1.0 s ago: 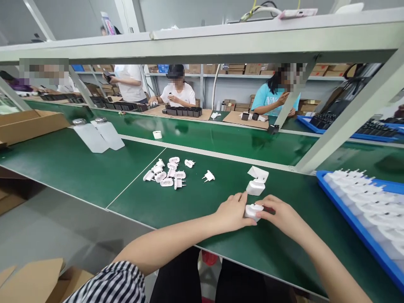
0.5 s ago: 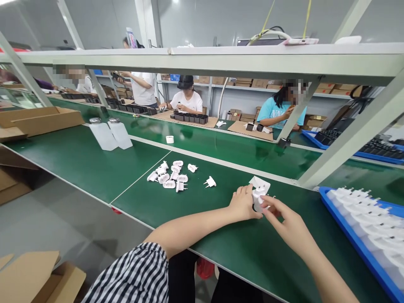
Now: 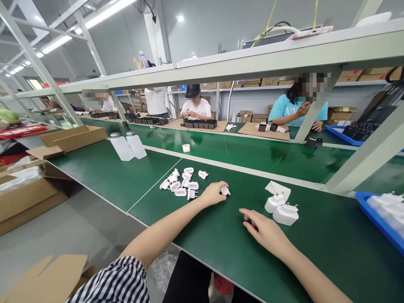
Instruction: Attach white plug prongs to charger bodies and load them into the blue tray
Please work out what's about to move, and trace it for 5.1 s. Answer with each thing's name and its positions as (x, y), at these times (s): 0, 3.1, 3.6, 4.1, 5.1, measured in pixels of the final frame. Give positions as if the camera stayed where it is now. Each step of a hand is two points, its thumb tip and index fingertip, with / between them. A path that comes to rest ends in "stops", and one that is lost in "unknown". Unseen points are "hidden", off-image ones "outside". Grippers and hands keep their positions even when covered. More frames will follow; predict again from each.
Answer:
white plug prong cap: (225, 191) hidden hidden (252, 220) (291, 217)
white charger body: (186, 148) hidden hidden (246, 231) (296, 224)

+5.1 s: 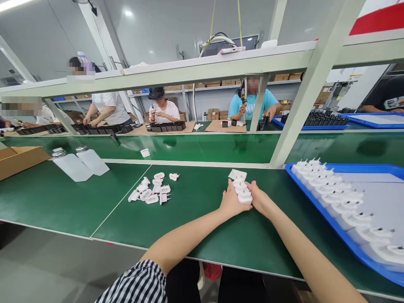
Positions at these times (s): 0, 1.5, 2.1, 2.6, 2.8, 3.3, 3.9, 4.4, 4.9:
white plug prong cap: (174, 177) (210, 204) (210, 201) (208, 201) (211, 195) (210, 197) (211, 198) (210, 197) (248, 206)
white charger body: (145, 153) (145, 153) (181, 151) (192, 152) (198, 156) (194, 193) (191, 195) (194, 195) (236, 214)
left hand: (252, 207)/(230, 177) (176, 163)/(171, 157) (181, 158)/(178, 153) (195, 157)/(191, 153) (199, 157)/(200, 160) (209, 207)/(208, 191) (208, 204)/(206, 201) (204, 211)/(201, 205) (254, 221)/(235, 184)
right hand: (249, 178)/(239, 180) (206, 202)/(206, 201) (208, 199)/(208, 198) (207, 200)/(206, 197) (210, 193)/(208, 190) (209, 196)/(206, 194) (210, 201)/(208, 201) (211, 204)/(211, 204) (256, 221)/(248, 204)

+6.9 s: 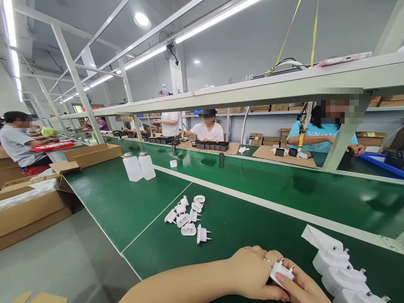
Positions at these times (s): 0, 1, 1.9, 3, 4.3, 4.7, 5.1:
white plug prong cap: (282, 272) (281, 274) (281, 274) (276, 279) (276, 268) (275, 264) (280, 291)
white charger body: (174, 163) (174, 163) (174, 163) (216, 171) (280, 284) (278, 283) outside
left hand: outside/(283, 261) (290, 302)/(282, 264) outside/(283, 263) (217, 174)/(216, 173) (272, 279)/(271, 258) (269, 275)/(263, 267) (275, 299)/(258, 297)

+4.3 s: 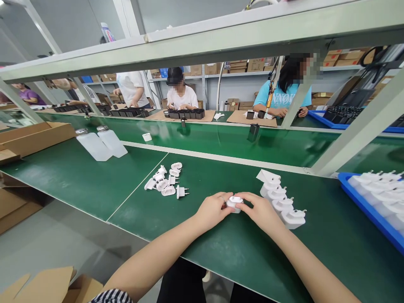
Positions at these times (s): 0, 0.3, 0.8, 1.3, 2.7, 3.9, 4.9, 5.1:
white plug prong cap: (235, 200) (235, 198) (235, 212) (242, 231) (304, 223) stops
white charger body: (234, 207) (233, 207) (234, 222) (241, 246) (300, 230) stops
white plug prong cap: (181, 192) (181, 192) (181, 192) (181, 192) (189, 196) (205, 221) (232, 191) (233, 192)
white charger body: (147, 137) (147, 137) (147, 137) (147, 137) (147, 137) (211, 146) (221, 193) (221, 194)
left hand: (233, 207)/(234, 195) (230, 206)/(227, 202) (233, 217)/(222, 219) (248, 245)/(238, 235) (186, 198)/(191, 194) (209, 150)/(208, 146) (233, 201)/(233, 186) (233, 200)/(234, 189)
right hand: (237, 202)/(231, 197) (237, 205)/(234, 202) (242, 216)/(240, 218) (246, 236)/(240, 235) (248, 235)/(239, 224) (205, 232)/(201, 220) (236, 193)/(231, 191) (234, 195)/(232, 191)

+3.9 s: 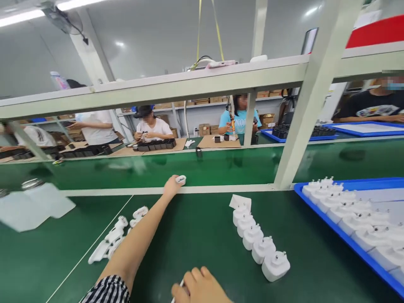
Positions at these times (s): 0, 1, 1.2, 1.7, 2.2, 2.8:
white plug prong cap: (179, 290) (203, 237) (205, 237) (203, 233) (201, 236) (202, 238)
white charger body: (181, 180) (179, 257) (179, 259) (179, 260) (178, 265) (178, 269)
left hand: (181, 184)/(179, 180) (208, 247)/(207, 225) (208, 245)/(208, 229) (205, 243)/(205, 226) (205, 244)/(207, 231) (204, 246)/(205, 235)
right hand: outside/(175, 288) (209, 237)/(204, 234) (208, 239)/(205, 233) (207, 234)/(204, 232) (206, 234)/(204, 232) (208, 240)/(204, 234)

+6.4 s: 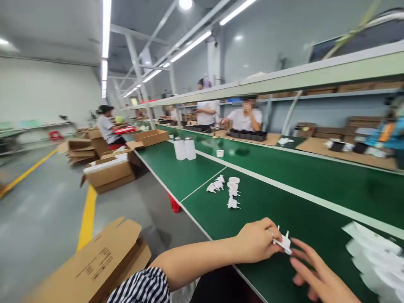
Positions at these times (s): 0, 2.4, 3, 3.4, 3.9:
white plug prong cap: (283, 242) hidden (304, 238) (303, 239) (314, 286)
white charger body: (220, 153) hidden (323, 255) (306, 241) outside

